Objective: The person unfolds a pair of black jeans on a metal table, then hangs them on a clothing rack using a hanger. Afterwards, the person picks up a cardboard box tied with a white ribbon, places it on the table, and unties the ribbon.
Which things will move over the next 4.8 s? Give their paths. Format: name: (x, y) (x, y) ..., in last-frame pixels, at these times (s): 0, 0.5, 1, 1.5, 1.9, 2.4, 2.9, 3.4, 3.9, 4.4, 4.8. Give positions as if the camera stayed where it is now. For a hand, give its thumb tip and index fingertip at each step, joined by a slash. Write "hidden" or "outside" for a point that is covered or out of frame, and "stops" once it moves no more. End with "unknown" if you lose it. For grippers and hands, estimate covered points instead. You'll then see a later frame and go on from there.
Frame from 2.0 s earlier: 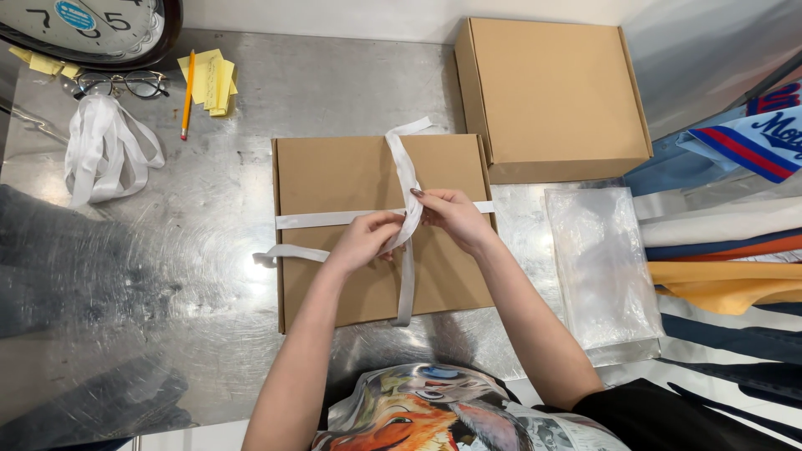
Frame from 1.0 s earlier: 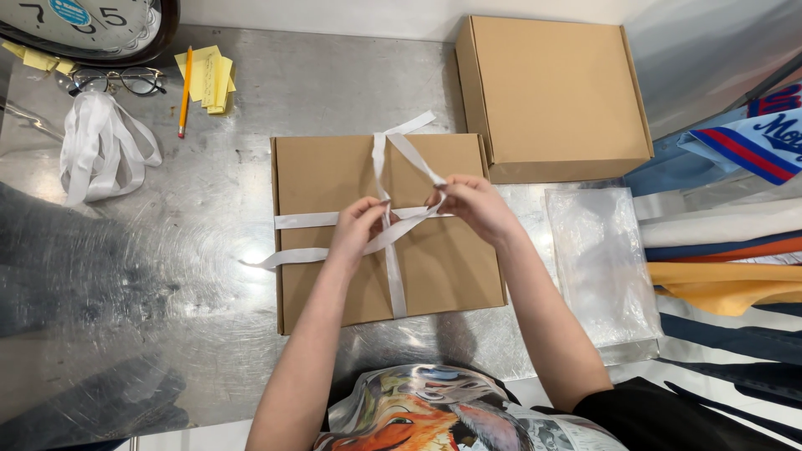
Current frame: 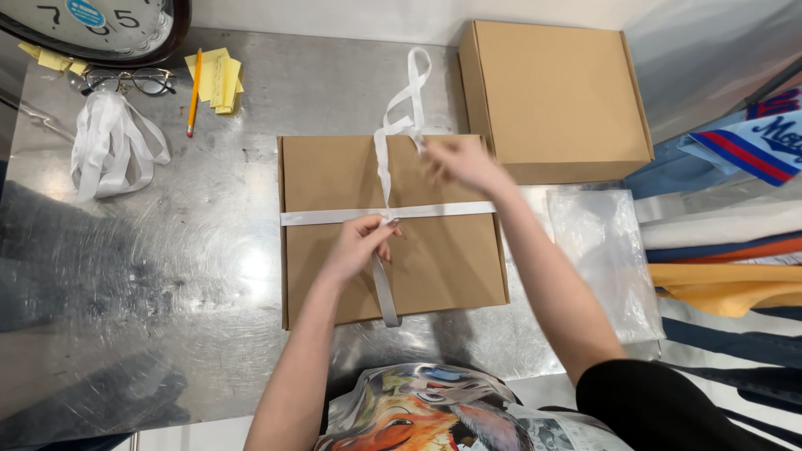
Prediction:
flat brown cardboard box: (391, 228) (391, 228) (391, 228) (386, 225) (385, 231) (398, 242) (398, 242) (398, 242) (398, 242) (384, 254) (370, 274)
long white ribbon: (387, 213) (440, 229) (392, 224) (406, 217) (387, 213) (403, 173) (444, 116) (495, 122) (538, 111) (602, 126) (629, 127)
left hand: (396, 226)/(401, 235) (430, 305)/(429, 315) (373, 252)/(372, 233) (352, 226)/(337, 209) (354, 222)/(343, 222) (336, 210)/(334, 230) (391, 167)/(414, 168) (501, 182)/(506, 181) (503, 193)/(489, 214) (433, 201)/(419, 217) (441, 183)/(404, 200)
right hand: (421, 144)/(423, 164) (443, 210)/(437, 206) (635, 286)/(628, 304) (528, 286)/(537, 266) (417, 229)/(422, 210) (471, 151)/(465, 169) (516, 54)/(484, 95) (564, 39)/(530, 90) outside/(614, 35) outside outside

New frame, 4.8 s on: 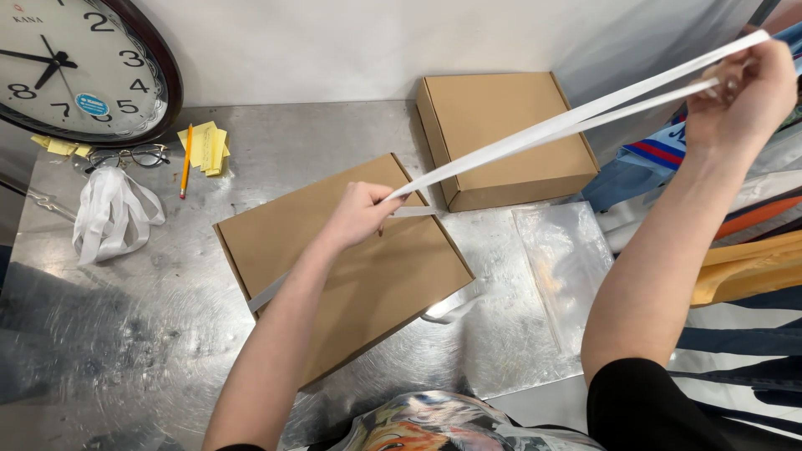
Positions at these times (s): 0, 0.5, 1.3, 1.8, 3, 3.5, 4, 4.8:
long white ribbon: (539, 134) (431, 180) (428, 194) (464, 179) (408, 208) (417, 126) (462, 150) (426, 192)
left hand: (404, 198)/(373, 215) (409, 192)/(388, 213) (420, 213)/(401, 234) (420, 211)/(413, 235) (400, 149)/(386, 189) (403, 176)/(388, 140) (448, 198)/(426, 212) (439, 158)/(428, 166)
right hand: (739, 50)/(743, 66) (527, 182)/(536, 148) (449, 167)/(476, 194) (535, 105)/(546, 150) (474, 189)/(476, 127) (431, 105)/(444, 140) outside/(578, 9) (433, 236)/(436, 129)

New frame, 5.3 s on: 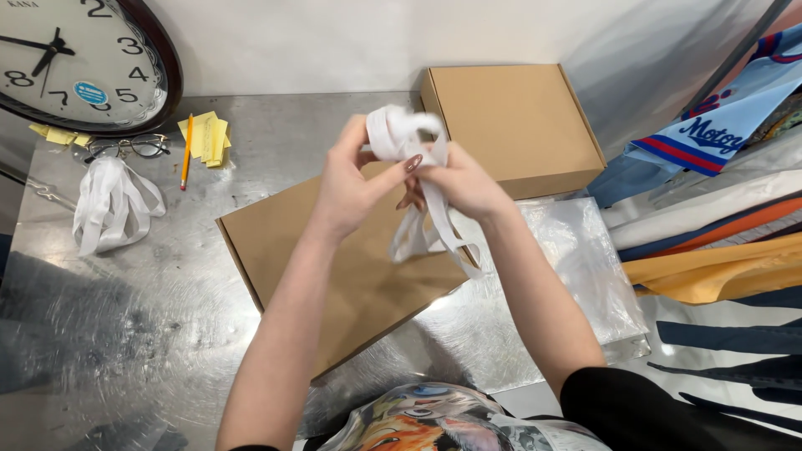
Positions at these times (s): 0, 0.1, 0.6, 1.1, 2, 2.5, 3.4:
long white ribbon: (420, 169) (436, 138) (481, 119) (417, 173) (366, 241) (216, 239) (102, 215)
left hand: (421, 160)/(401, 134) (410, 162)/(380, 124) (456, 247)/(454, 253) (390, 213)/(419, 243) (373, 222)/(385, 216) (246, 229)/(240, 227) (130, 205)/(103, 196)
right hand: (405, 174)/(400, 176) (415, 149)/(412, 161) (501, 21)/(481, 52) (432, 195)/(420, 178) (401, 295)/(364, 273) (331, 257)/(318, 250) (339, 218)/(333, 221)

